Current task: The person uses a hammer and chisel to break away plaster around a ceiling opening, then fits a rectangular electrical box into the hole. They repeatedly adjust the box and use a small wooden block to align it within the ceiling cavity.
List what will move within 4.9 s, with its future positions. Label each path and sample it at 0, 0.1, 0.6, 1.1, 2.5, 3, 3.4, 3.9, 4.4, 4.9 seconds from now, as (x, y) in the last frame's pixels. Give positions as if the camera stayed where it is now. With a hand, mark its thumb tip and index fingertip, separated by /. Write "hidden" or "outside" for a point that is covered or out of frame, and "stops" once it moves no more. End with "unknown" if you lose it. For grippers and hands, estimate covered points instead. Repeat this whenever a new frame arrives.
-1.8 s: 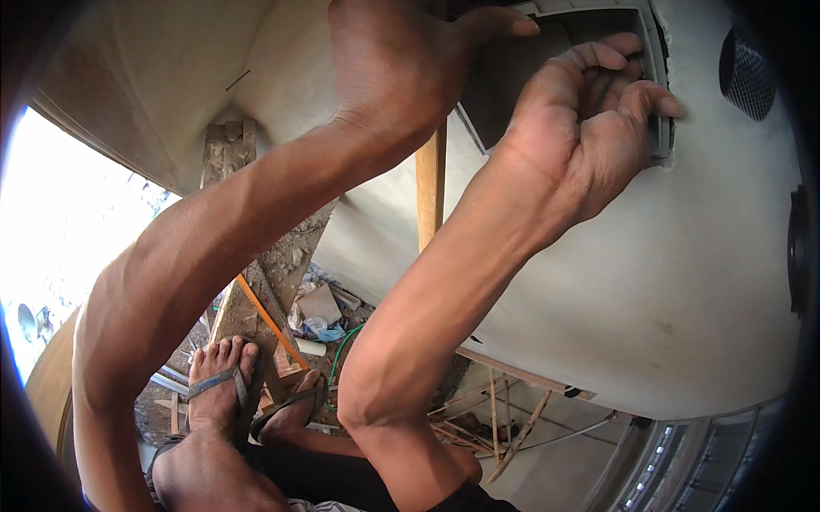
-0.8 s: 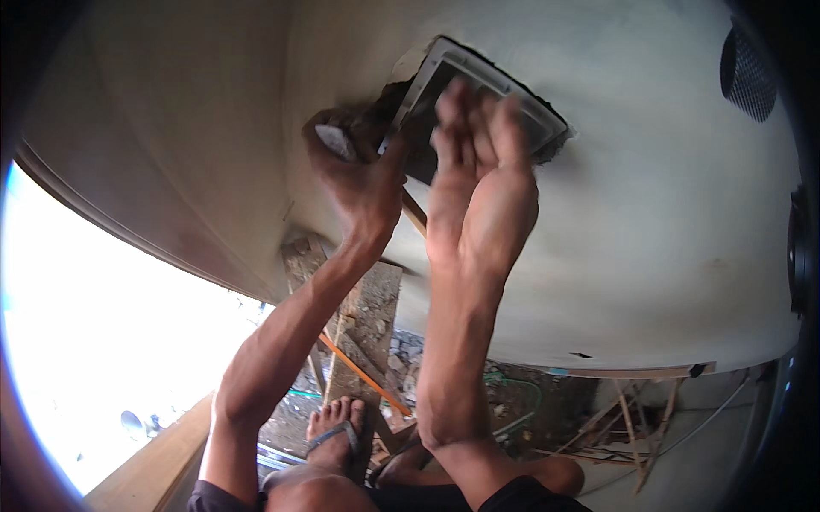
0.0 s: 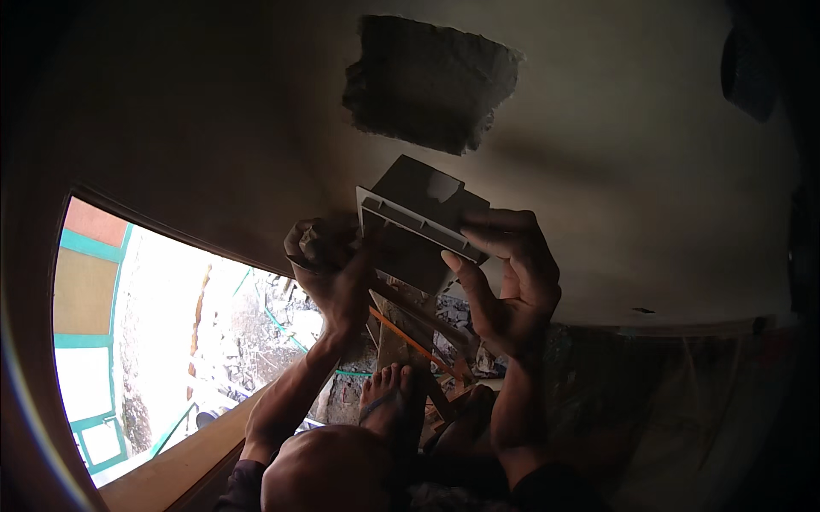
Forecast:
gray rectangular electrical box: (420, 224) (436, 232) (522, 309) (517, 335) (509, 337) (506, 336) (503, 333) (503, 331) (443, 291) (373, 301)
hammer with wooden handle: (384, 292) (400, 295) (358, 309) (413, 304) (427, 307) (426, 295) (431, 288) stops
left hand: (372, 237)/(317, 222) (385, 242)/(340, 215) (414, 257)/(414, 234) (430, 249)/(428, 238) (433, 279)/(428, 249) (426, 264)/(419, 234) (416, 265)/(404, 249) (412, 263)/(403, 249) (425, 319)/(399, 239) (342, 287)/(350, 267)
right hand: (454, 254)/(468, 231) (478, 248)/(492, 230) (557, 314)/(567, 305) (546, 338)/(553, 330) (544, 335)/(553, 328) (545, 336)/(554, 330) (541, 335)/(551, 328) (540, 335)/(549, 327) (464, 332)/(482, 319) (399, 332)/(407, 324)

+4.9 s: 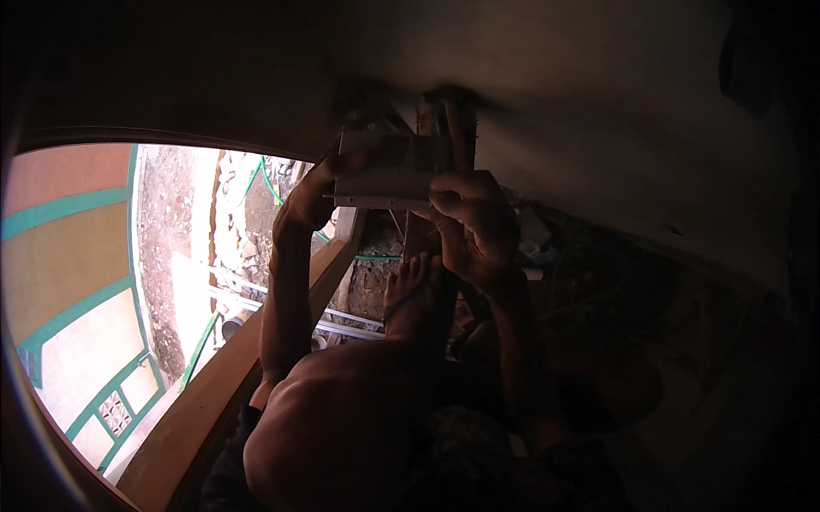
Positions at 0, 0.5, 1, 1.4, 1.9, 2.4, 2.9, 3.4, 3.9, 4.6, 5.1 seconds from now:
gray rectangular electrical box: (388, 170) (372, 217) (388, 231) (416, 250) (401, 252) (399, 214) stops
orange hacksaw blade: (430, 204) (420, 205) (432, 165) (492, 227) (478, 287) (481, 263) (475, 262) (468, 264) (459, 262) hidden hidden
left hand: (347, 156)/(358, 134) (343, 225)/(344, 186) (361, 246)/(361, 205) (422, 293)/(398, 238) (424, 289)/(394, 233) (428, 245)/(410, 191) (399, 225)/(397, 174) (405, 235)/(408, 178) (405, 244)/(387, 180) (412, 248)/(399, 185) (416, 243)/(404, 185)
right hand: (424, 211)/(435, 199) (433, 219)/(441, 212) (457, 213)/(461, 205) (540, 284)/(535, 255) (497, 361)/(495, 321) (472, 303)/(476, 271) (459, 299)/(462, 280) (454, 295)/(462, 282) (449, 285)/(446, 267) (432, 297)/(438, 272) (434, 286)/(435, 267)

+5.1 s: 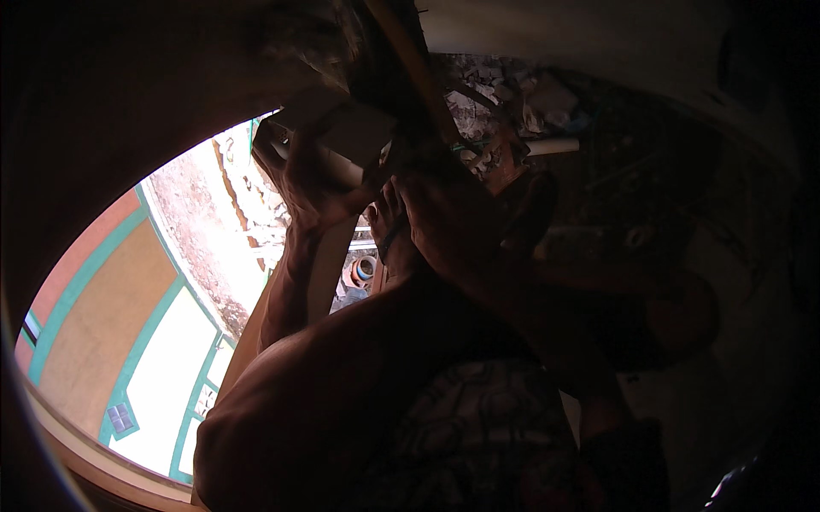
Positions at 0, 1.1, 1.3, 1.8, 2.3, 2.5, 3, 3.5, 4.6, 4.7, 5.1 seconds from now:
gray rectangular electrical box: (336, 133) (325, 125) (328, 127) (326, 125) (324, 128) (326, 127) (322, 127) (319, 126) (353, 154) (353, 158) (363, 159)
left hand: (377, 158)/(330, 104) (355, 139)/(308, 106) (365, 146)/(314, 107) (355, 143)/(312, 99) (353, 139)/(312, 93) (351, 137)/(311, 97) unknown
right hand: (412, 200)/(408, 177) (414, 195)/(404, 169) (414, 196)/(404, 167) (397, 190)/(399, 160) (403, 191)/(400, 158) (397, 186)/(400, 157) (392, 173)/(400, 152) (408, 163)/(399, 152) (431, 223)/(429, 208) (438, 232)/(435, 211) (436, 234)/(438, 204)

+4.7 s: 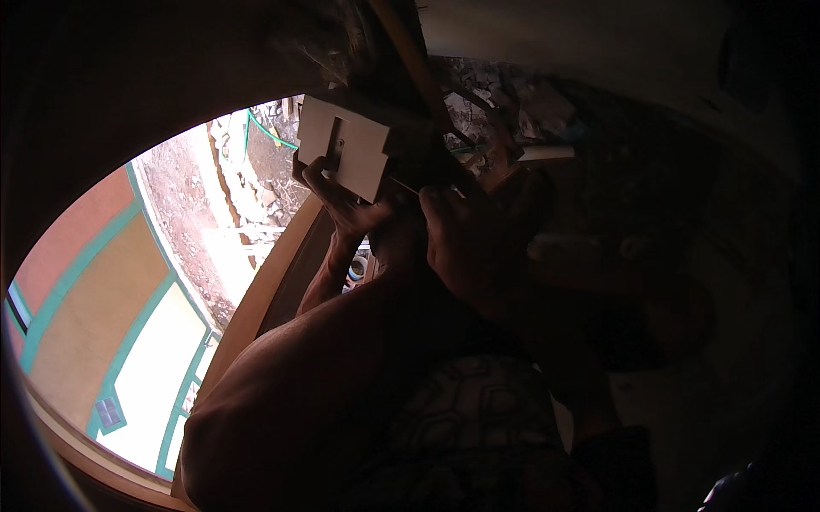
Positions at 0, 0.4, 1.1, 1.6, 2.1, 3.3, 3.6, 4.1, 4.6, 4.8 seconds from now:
gray rectangular electrical box: (351, 145) (361, 145) (365, 137) (359, 137) (350, 123) (345, 113) (348, 114) (348, 114) (349, 117) (354, 123)
orange hacksaw blade: (406, 186) (411, 186) (422, 175) (417, 178) hidden hidden hidden hidden hidden hidden
left hand: (397, 185)/(327, 153) (407, 185)/(328, 136) (409, 178)/(341, 125) (403, 176)/(336, 123) (394, 165)/(333, 117) (393, 145)/(329, 101) (396, 142)/(332, 102) (399, 142)/(331, 104) (400, 141)/(332, 104) (404, 148)/(340, 111)
right hand: (432, 217)/(430, 197) (431, 219)/(433, 189) (435, 206)/(430, 175) (435, 199)/(428, 172) (415, 175)/(411, 151) (413, 169)/(409, 144) (422, 175)/(415, 150) (414, 170)/(403, 146) (410, 173)/(412, 155) (415, 183)/(414, 163)

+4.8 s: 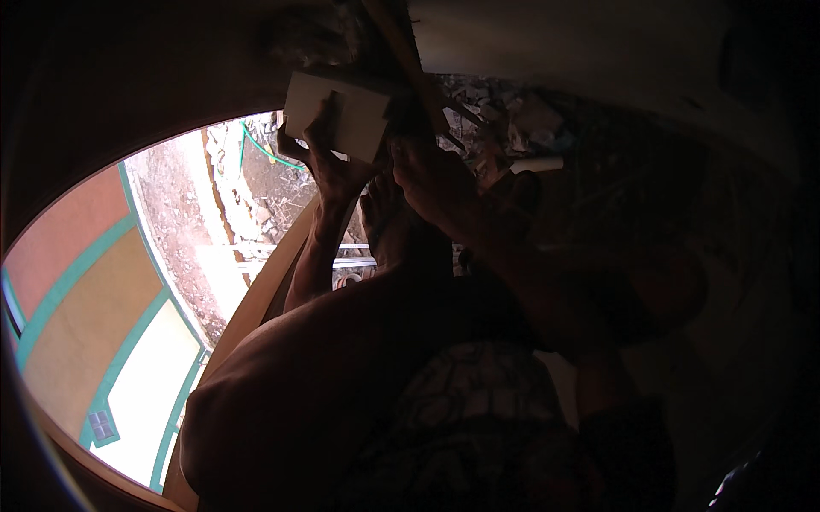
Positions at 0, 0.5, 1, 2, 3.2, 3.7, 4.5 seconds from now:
left hand: (390, 141)/(327, 102) (390, 143)/(327, 103) (390, 142)/(329, 107) (386, 141)/(329, 106) (393, 144)/(328, 105) (387, 146)/(329, 112) (391, 151)/(332, 120)
right hand: (402, 174)/(400, 154) (409, 171)/(406, 150) (406, 177)/(403, 152) (392, 180)/(399, 171) (405, 176)/(406, 162) (395, 186)/(402, 180) (405, 190)/(409, 176)

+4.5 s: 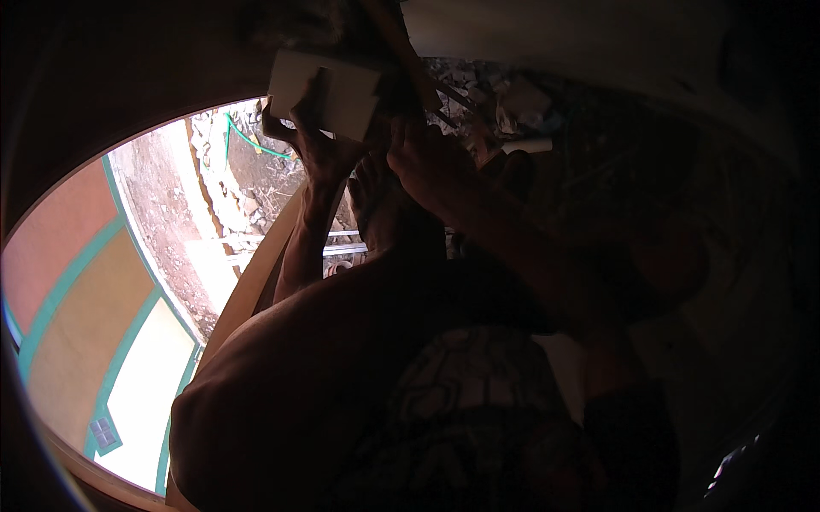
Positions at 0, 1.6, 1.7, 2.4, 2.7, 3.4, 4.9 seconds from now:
gray rectangular electrical box: (328, 93) (323, 83) (322, 81) (327, 81) (332, 78) (343, 77) (337, 73)
left hand: (375, 115)/(312, 83) (380, 111)/(306, 74) (379, 111)/(306, 71) (375, 110)/(306, 72) (379, 108)/(311, 67) (388, 112)/(325, 67) (392, 110)/(321, 62)
right hand: (391, 153)/(395, 139) (406, 124)/(398, 110) (407, 122)/(398, 109) (397, 111)/(395, 116) (403, 106)/(398, 109) (411, 109)/(404, 115) (417, 104)/(402, 100)

